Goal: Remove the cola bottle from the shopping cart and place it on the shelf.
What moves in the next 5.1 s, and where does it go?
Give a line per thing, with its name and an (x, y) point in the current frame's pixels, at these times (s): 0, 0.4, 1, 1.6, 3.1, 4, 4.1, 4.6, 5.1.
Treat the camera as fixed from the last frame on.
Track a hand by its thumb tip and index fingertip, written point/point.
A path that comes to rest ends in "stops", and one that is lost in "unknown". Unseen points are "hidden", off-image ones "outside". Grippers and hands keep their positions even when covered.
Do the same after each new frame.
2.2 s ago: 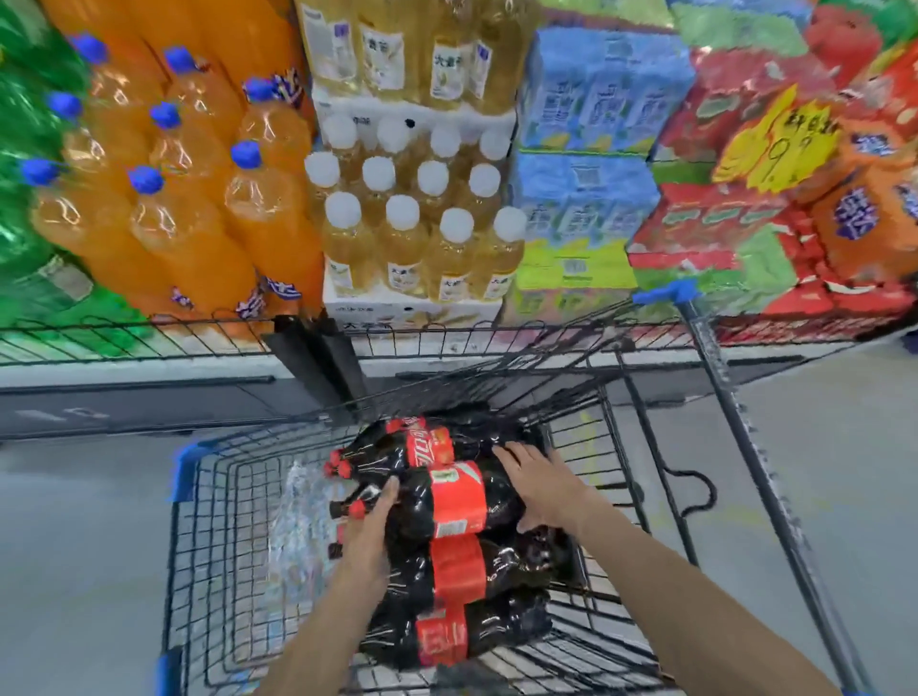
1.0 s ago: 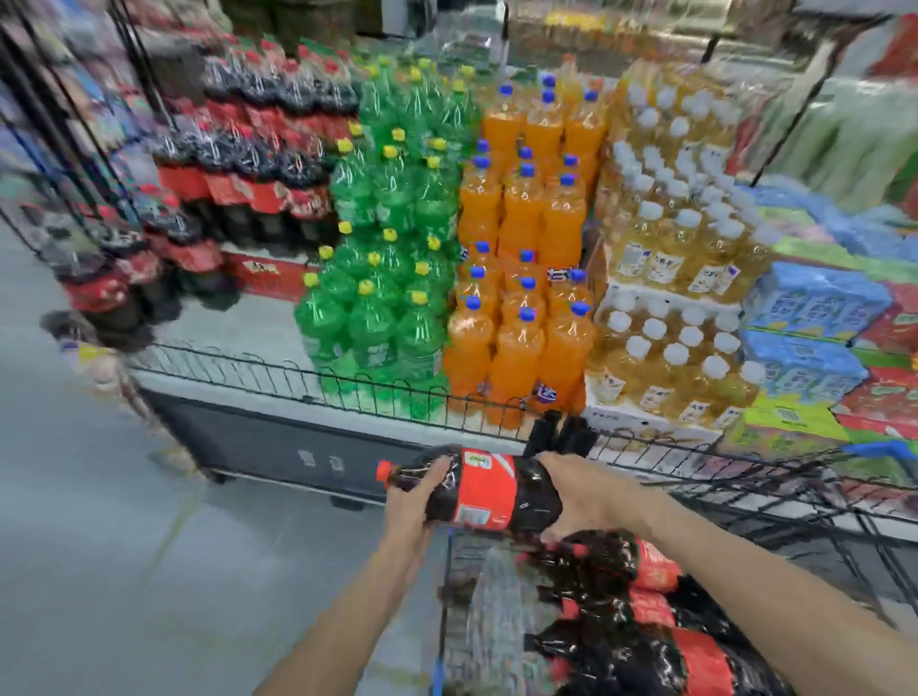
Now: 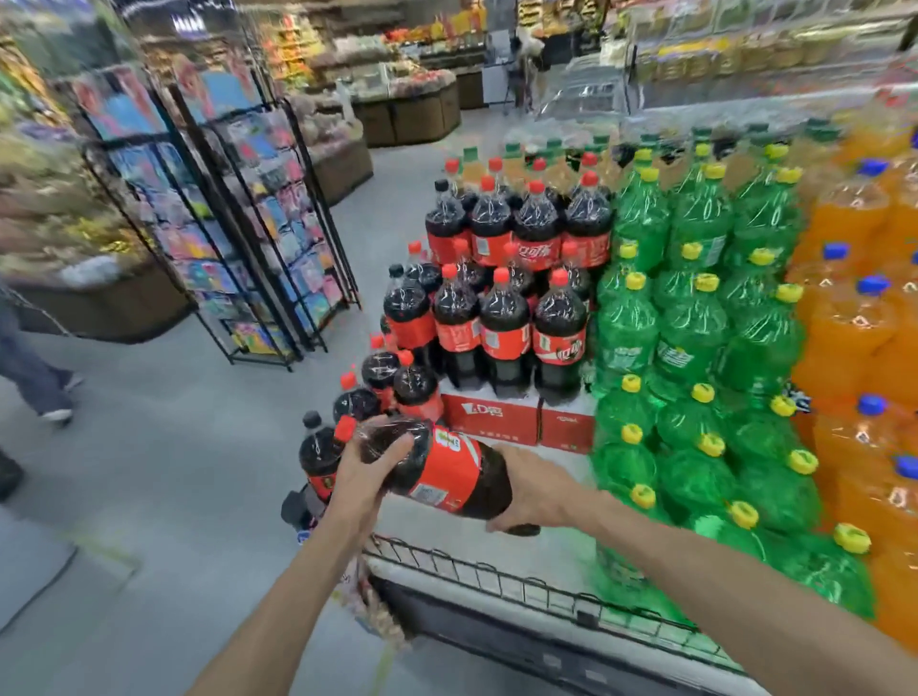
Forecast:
red-capped cola bottle: (442, 469) (444, 411) (463, 418) (463, 420) hidden hidden hidden hidden hidden
left hand: (420, 440)/(397, 423) (427, 374)/(423, 346) (459, 397)/(464, 366) (461, 399)/(462, 361) outside outside outside outside outside
right hand: (484, 530)/(488, 458) (448, 457)/(467, 412) (444, 447)/(474, 418) (450, 447)/(480, 417) unknown

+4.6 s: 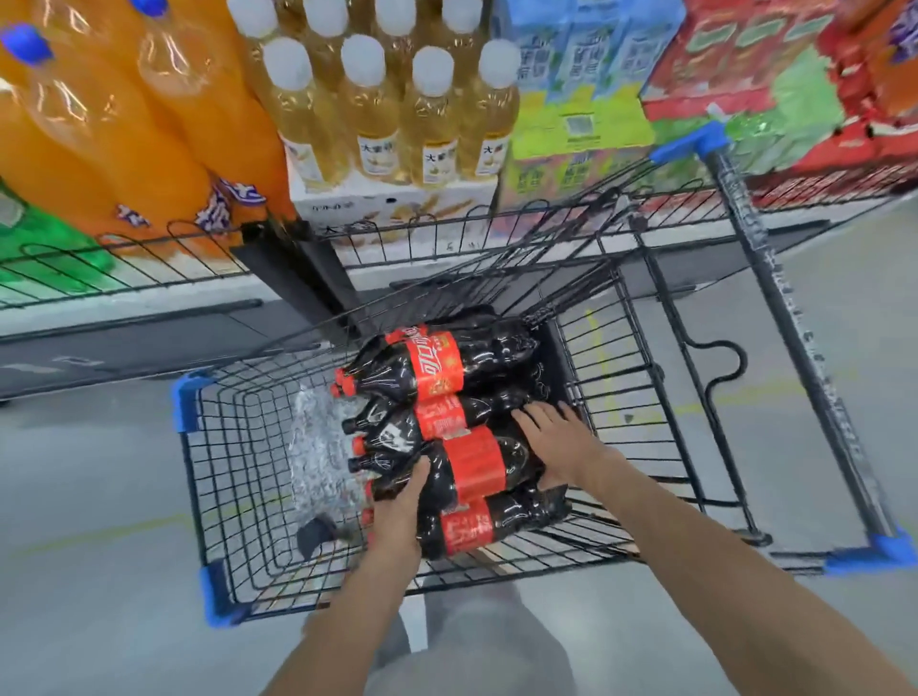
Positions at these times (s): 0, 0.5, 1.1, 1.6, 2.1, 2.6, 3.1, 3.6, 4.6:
black-capped cola bottle: (472, 465) (475, 463) (242, 415) outside outside outside outside outside outside
left hand: (440, 459)/(427, 480) (432, 446)/(414, 456) (70, 451)/(96, 422) outside outside outside outside outside outside
right hand: (540, 486)/(518, 404) (533, 500)/(519, 422) (262, 513)/(282, 417) outside outside outside outside outside outside

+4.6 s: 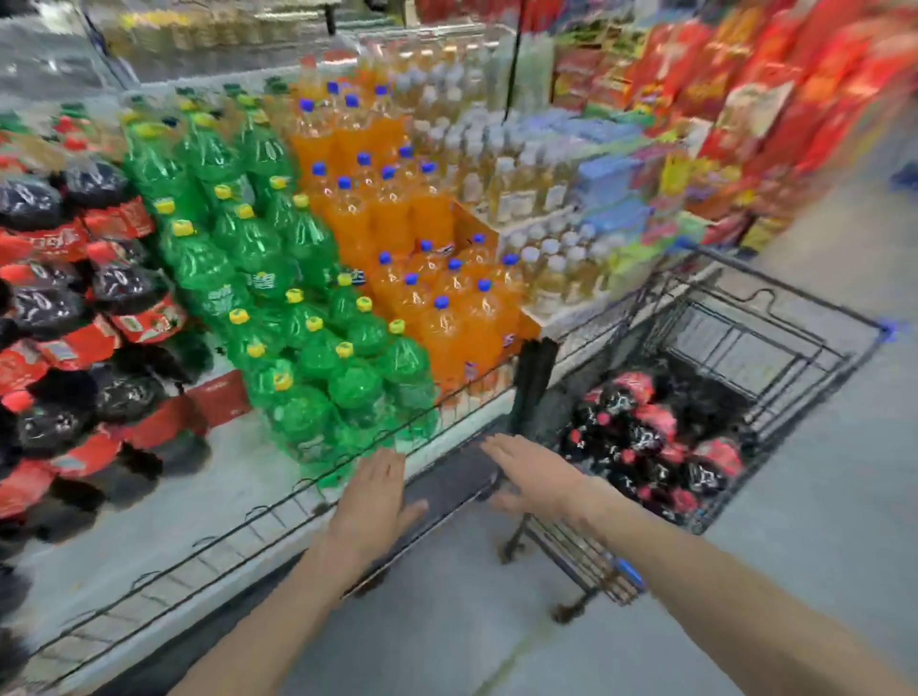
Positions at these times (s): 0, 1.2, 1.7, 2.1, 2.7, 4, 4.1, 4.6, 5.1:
red-capped cola bottle: (628, 392) (628, 392) (634, 396) (635, 390) (595, 407) (154, 406) (162, 398) (202, 396) (210, 386)
left hand: (422, 513)/(394, 472) (667, 410)/(633, 430) (615, 406)/(601, 442) (621, 383)/(597, 423) (591, 400)/(545, 422) (136, 382)/(117, 357) (150, 378)/(140, 349) (192, 395)/(202, 358) (198, 390)/(195, 353)
right hand: (487, 496)/(486, 436) (723, 395)/(702, 356) (669, 388)/(624, 360) (668, 387)/(627, 366) (635, 413)/(587, 378) (196, 473)/(203, 422) (189, 469)/(207, 418) (201, 448)/(231, 419) (205, 438)/(243, 416)

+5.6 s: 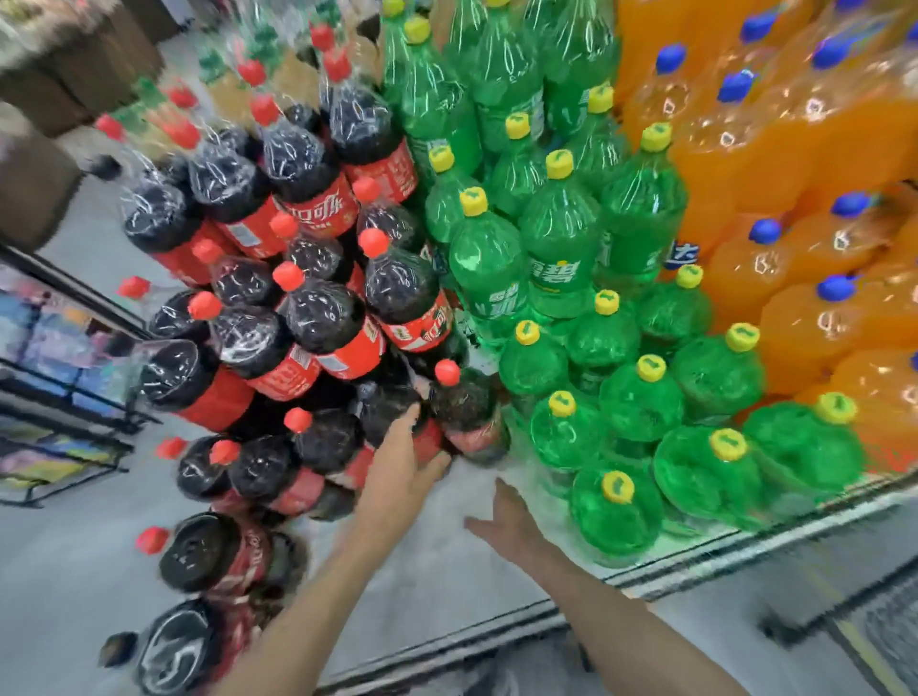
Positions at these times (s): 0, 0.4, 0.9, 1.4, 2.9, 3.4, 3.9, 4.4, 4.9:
red-capped cola bottle: outside outside outside outside outside outside outside outside (261, 589)
left hand: (444, 459)/(416, 406) (489, 637)/(451, 570) outside outside outside outside outside outside (221, 592)/(193, 539)
right hand: (463, 517)/(501, 476) (553, 636)/(551, 574) outside outside outside outside outside outside/(437, 677) (334, 632)/(310, 551)

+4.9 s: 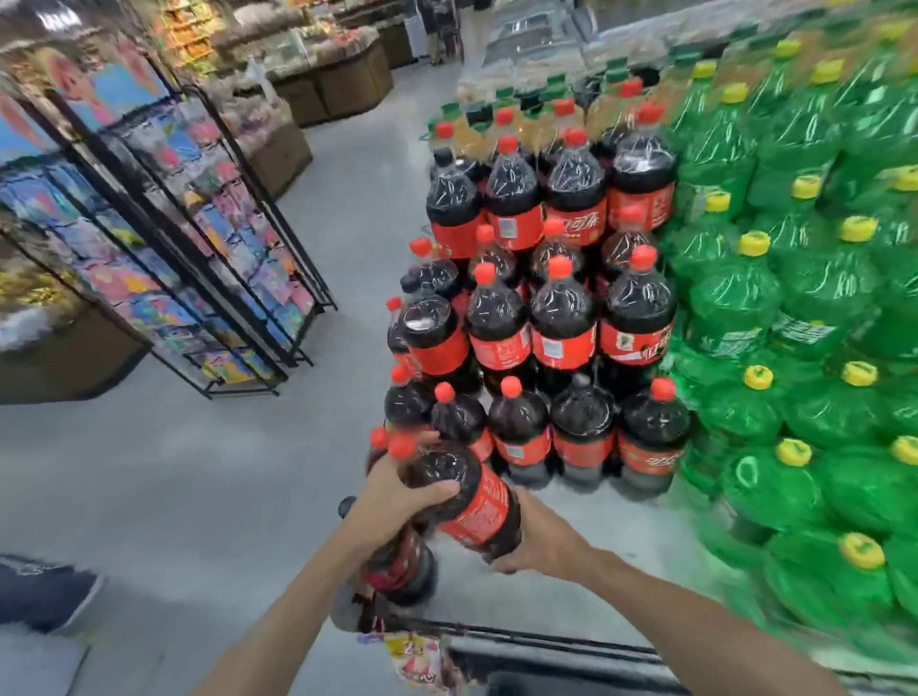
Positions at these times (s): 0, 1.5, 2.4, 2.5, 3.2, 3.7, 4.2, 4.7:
left hand: (459, 484)/(440, 439) (472, 478)/(438, 414) unknown
right hand: (495, 568)/(491, 494) (548, 566)/(559, 508) unknown

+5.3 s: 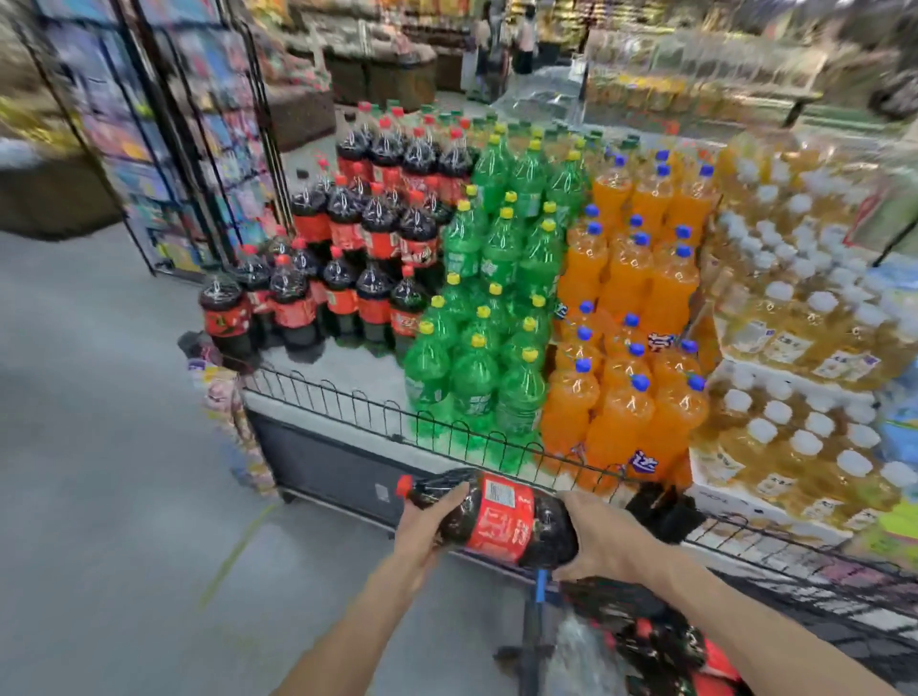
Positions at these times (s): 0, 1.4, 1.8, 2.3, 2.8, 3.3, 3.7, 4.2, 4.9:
red-capped cola bottle: (498, 518) (309, 286) (328, 310) (324, 291) (316, 307) (316, 307) hidden hidden hidden
left hand: (473, 492)/(452, 489) (300, 266)/(317, 250) (317, 300)/(336, 282) (320, 302)/(335, 279) (313, 282)/(326, 250) (338, 439)/(376, 405) (487, 608)/(523, 561) (615, 668)/(594, 633) (691, 616)/(650, 637)
right hand: (550, 579)/(553, 506) (307, 335)/(331, 304) (315, 345)/(333, 327) unknown

